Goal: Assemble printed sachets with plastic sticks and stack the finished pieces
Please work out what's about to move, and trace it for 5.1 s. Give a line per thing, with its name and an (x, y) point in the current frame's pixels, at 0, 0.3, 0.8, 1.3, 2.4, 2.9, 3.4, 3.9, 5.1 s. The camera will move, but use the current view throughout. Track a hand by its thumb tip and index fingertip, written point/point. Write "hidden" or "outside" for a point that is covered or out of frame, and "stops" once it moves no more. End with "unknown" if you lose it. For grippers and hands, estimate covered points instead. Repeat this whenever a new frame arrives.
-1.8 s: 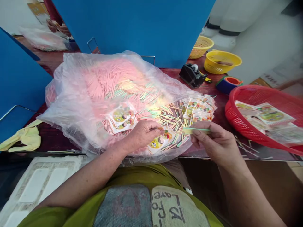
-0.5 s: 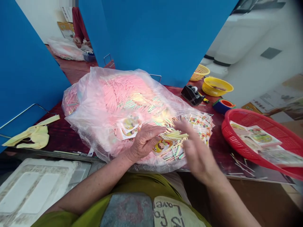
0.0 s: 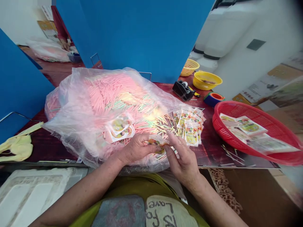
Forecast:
printed cartoon sachet: (158, 146) (190, 138) (188, 135) stops
printed cartoon sachet: (120, 125) (120, 125) (120, 125) (120, 125) (120, 125) (120, 125) (120, 125) (122, 124) (151, 146)
small bunch of plastic sticks: hidden hidden hidden hidden (153, 126) (148, 131) (156, 144) (174, 135) (159, 137)
left hand: (164, 149)/(165, 143) (158, 146)/(156, 145) (145, 138)/(142, 140) (151, 152)/(148, 153) (144, 112)/(148, 118) (149, 122)/(150, 131) (161, 156)/(163, 146) (126, 122)/(120, 119) (153, 138)/(154, 141)
right hand: (165, 147)/(163, 131) (198, 134)/(197, 130) (166, 123)/(166, 125) (165, 128)/(164, 124) unknown

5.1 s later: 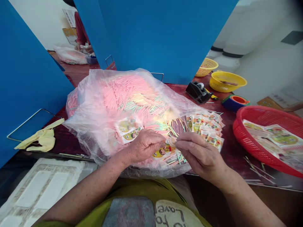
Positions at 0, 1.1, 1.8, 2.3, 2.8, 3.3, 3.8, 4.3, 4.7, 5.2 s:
printed cartoon sachet: (163, 151) (212, 153) stops
small bunch of plastic sticks: hidden hidden hidden hidden (162, 131) (161, 128) (163, 144) (180, 141) (179, 146) (183, 140)
left hand: (166, 144)/(167, 147) (157, 152)/(155, 151) (172, 146)/(171, 144) (180, 150)/(178, 152) (163, 121)/(165, 124) (165, 124)/(166, 126) (168, 150)/(173, 151) (129, 127)/(128, 124) (182, 153)/(180, 156) (133, 129)/(129, 125)
right hand: (183, 148)/(175, 145) (177, 148)/(181, 139) (187, 142)/(181, 140) (187, 137)/(183, 137) unknown

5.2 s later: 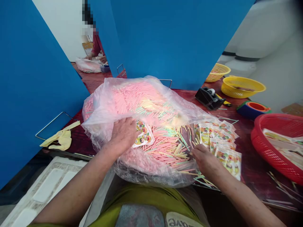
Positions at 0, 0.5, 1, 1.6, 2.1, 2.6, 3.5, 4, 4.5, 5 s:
printed cartoon sachet: (141, 128) (140, 131) (162, 158) (170, 157) (168, 159) (185, 156) (239, 159) (224, 153) hidden hidden
small bunch of plastic sticks: (193, 147) (193, 151) (195, 153) (180, 150) (175, 150) hidden hidden hidden hidden hidden
stack of filled sachets: hidden hidden hidden hidden hidden hidden (226, 146) (218, 150) stops
left hand: (142, 133)/(138, 129) (140, 123)/(141, 123) (172, 149)/(165, 151) (173, 152)/(172, 153) (171, 153)/(177, 148) (178, 152)/(188, 142) (221, 167)/(231, 145) (212, 161)/(212, 136) (198, 135)/(193, 123) (203, 136)/(204, 127)
right hand: (197, 150)/(195, 154) (200, 151)/(198, 148) (198, 153)/(194, 155) (191, 155)/(180, 153) (185, 153)/(177, 155) (210, 160)/(206, 139) (238, 157)/(243, 151) (228, 148)/(232, 144) unknown

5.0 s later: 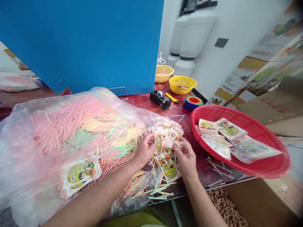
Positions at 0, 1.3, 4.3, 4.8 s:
left hand: (155, 143)/(154, 134) (162, 159)/(152, 137) (172, 166)/(170, 149) (169, 174)/(170, 150)

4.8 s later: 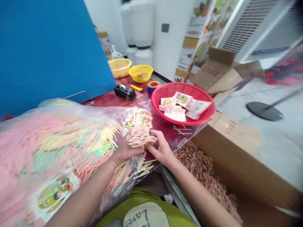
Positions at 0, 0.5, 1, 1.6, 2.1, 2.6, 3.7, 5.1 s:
stack of filled sachets: (141, 138) (140, 139) (140, 141) (140, 142) (138, 138) (140, 141) (142, 134) (233, 173)
right hand: (148, 145)/(148, 133) (162, 142)/(165, 138) (144, 124)/(135, 127) (158, 125)/(141, 129) (136, 147)/(145, 122) (139, 150)/(141, 131) (141, 146)/(138, 128) (227, 175)/(230, 165)

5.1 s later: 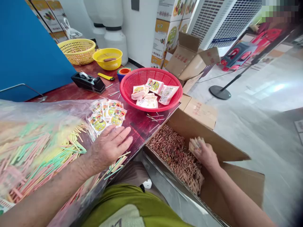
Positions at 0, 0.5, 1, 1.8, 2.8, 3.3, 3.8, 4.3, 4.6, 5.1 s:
stack of filled sachets: (107, 116) (107, 116) (108, 116) (110, 112) (110, 115) (113, 123) (114, 123) stops
left hand: (127, 145)/(133, 140) (94, 138)/(95, 137) (93, 120)/(88, 116) (96, 111)/(94, 110) (103, 115)/(99, 100) (105, 138)/(105, 122) (115, 143)/(98, 113) (110, 140)/(102, 111) (99, 140)/(104, 127) (94, 127)/(98, 114)

